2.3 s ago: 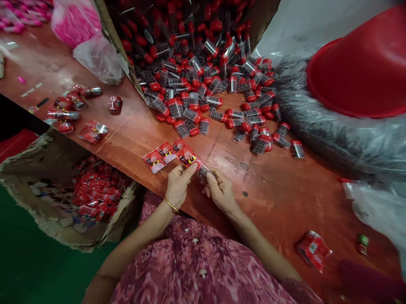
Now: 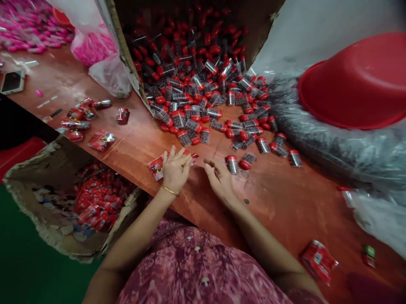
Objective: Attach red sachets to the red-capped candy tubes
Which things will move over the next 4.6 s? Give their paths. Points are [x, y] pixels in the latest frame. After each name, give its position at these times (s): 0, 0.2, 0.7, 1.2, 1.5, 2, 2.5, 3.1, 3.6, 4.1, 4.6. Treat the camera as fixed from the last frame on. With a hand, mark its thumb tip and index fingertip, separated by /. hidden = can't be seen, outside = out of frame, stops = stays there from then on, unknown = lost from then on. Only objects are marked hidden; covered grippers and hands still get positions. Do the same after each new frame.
red printed sachet: [191, 158] [195, 156] [196, 168] [196, 167] [197, 171] [198, 173] [199, 175] [196, 168] [185, 171] [188, 169] [192, 167]
red-capped candy tube: [232, 165] [232, 165] [232, 165] [233, 162] [228, 167] [213, 186] [211, 186] [210, 178] [202, 179] [201, 178] [202, 175]
left hand: [191, 159]/[194, 156] [193, 162]/[193, 154] [200, 168]/[196, 171] [196, 161]/[190, 167] [194, 164]/[190, 170] [194, 167]/[193, 172] [194, 167]/[194, 173] [206, 176]/[201, 170] [199, 171]/[201, 170] [202, 170]/[203, 173] [196, 171]/[201, 179]
right hand: [205, 166]/[201, 163] [197, 160]/[195, 165] [205, 171]/[202, 179] [232, 162]/[238, 165] [225, 169]/[229, 169] [214, 186]/[213, 185] [211, 186]/[209, 184] [210, 178]/[207, 176] [199, 182]/[198, 177] [202, 183]/[201, 178] [202, 179]/[203, 177]

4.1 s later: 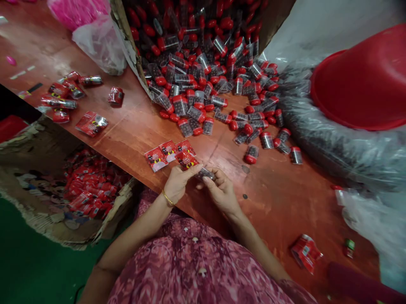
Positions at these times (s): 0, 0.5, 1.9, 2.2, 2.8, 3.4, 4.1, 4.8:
red printed sachet: [188, 160] [191, 159] [136, 167] hidden hidden hidden hidden hidden
red-capped candy tube: [203, 172] [203, 169] [148, 171] hidden hidden hidden hidden hidden
red printed sachet: hidden hidden [186, 149] [186, 149] [190, 151] [194, 147] [199, 160] [192, 160]
red-capped candy tube: [252, 155] [252, 155] [252, 155] [244, 155] [227, 155] [235, 158] [236, 155] [229, 165]
left hand: [204, 164]/[204, 167] [198, 165]/[202, 173] [166, 171]/[168, 174] [85, 191]/[70, 188] [189, 153]/[191, 151] [192, 154]/[189, 150] [201, 157]/[194, 162] [191, 157]/[187, 163]
right hand: [203, 177]/[202, 172] [203, 173]/[203, 171] [203, 165]/[209, 164] [237, 155]/[242, 147] [217, 163]/[217, 157] [202, 150]/[199, 158] [229, 160]/[226, 153] [228, 167]/[226, 165]

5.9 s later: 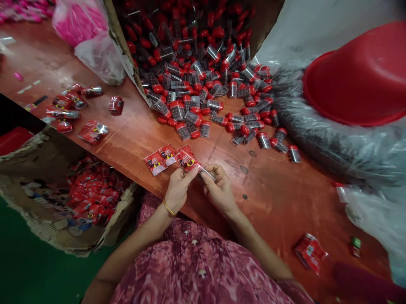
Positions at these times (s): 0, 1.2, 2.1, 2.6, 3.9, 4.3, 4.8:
red printed sachet: hidden hidden [186, 156] [188, 154] [200, 165] [201, 167] [204, 172]
red-capped candy tube: hidden hidden [236, 168] [246, 176] [248, 180] [240, 183] [222, 185]
left hand: [202, 167]/[200, 166] [198, 163]/[199, 166] [127, 166]/[128, 160] [188, 159]/[189, 156] [202, 162]/[198, 167] [201, 163]/[198, 169] [206, 169]/[200, 176]
right hand: [200, 172]/[203, 171] [199, 177]/[199, 171] [220, 148]/[220, 138] [213, 168]/[210, 164] [240, 180]/[248, 172] [250, 185]/[246, 178] [231, 186]/[227, 180]

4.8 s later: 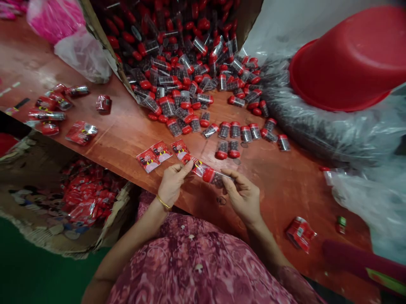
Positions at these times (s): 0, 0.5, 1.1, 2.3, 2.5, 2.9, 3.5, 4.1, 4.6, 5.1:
red printed sachet: [197, 166] [195, 160] [187, 162] hidden hidden hidden hidden hidden hidden hidden
red-capped candy tube: [214, 177] [209, 174] [198, 170] hidden hidden hidden hidden hidden hidden hidden
red printed sachet: hidden hidden [179, 149] [179, 149] [179, 149] [184, 150] [184, 149] [185, 149] [182, 151] [188, 159]
red-capped candy tube: [222, 150] [222, 150] [222, 150] [222, 150] [222, 150] [222, 150] [222, 150] [222, 150] [220, 150] [214, 153]
left hand: [197, 162]/[192, 170] [205, 168]/[197, 161] [199, 163]/[199, 164] [106, 179]/[99, 172] [161, 161]/[160, 152] [183, 151]/[185, 153] [179, 145]/[182, 147] [188, 147]/[189, 151] [185, 145]/[181, 153] [189, 151]/[190, 156]
right hand: [223, 177]/[219, 172] [215, 172]/[212, 167] [203, 166]/[201, 162] [182, 156]/[179, 154] [183, 156]/[181, 153] [191, 158]/[189, 155] [193, 152]/[190, 151] [194, 148]/[194, 159] [223, 151]/[214, 144] [218, 154]/[215, 150]

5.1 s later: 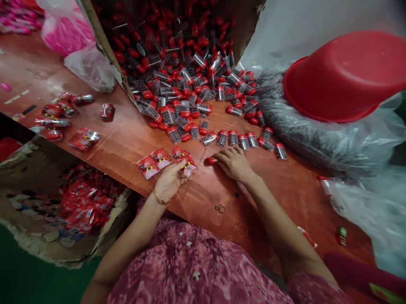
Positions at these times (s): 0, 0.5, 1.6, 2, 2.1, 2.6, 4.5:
red printed sachet: [187, 166] [190, 162] [190, 167] [190, 172] [190, 173] [192, 176] hidden
red-capped candy tube: [213, 160] [207, 164] [203, 186] [201, 189] [200, 188] [201, 189] hidden
left hand: [188, 159]/[189, 164] [195, 164]/[195, 167] [192, 165]/[190, 174] [191, 164]/[191, 175] [190, 163]/[190, 175] [191, 167]/[190, 179] [77, 194]/[65, 195]
right hand: [217, 162]/[214, 157] [197, 168]/[202, 162] [200, 187]/[205, 198] [198, 188]/[203, 198] [198, 188]/[203, 198] [200, 188]/[204, 198] [232, 163]/[226, 155]

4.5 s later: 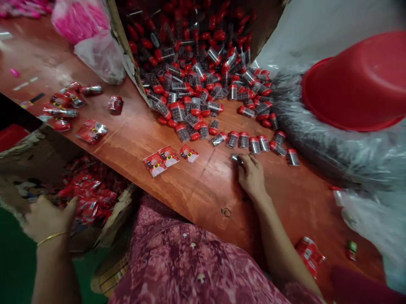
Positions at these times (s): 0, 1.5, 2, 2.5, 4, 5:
red printed sachet: [188, 154] [207, 148] [206, 150] [194, 158] [201, 171] [189, 160]
red-capped candy tube: [238, 160] hidden hidden [221, 165] [219, 182] [206, 174]
left hand: [82, 186]/[70, 187] [190, 155]/[187, 159] [191, 150]/[185, 147] [197, 158]/[194, 164] [204, 160]/[199, 170] [203, 168]/[201, 163]
right hand: [241, 165]/[235, 156] [212, 149]/[209, 158] [208, 154]/[205, 161] [200, 159]/[196, 168] [213, 184]/[214, 182] [199, 177]/[200, 173]

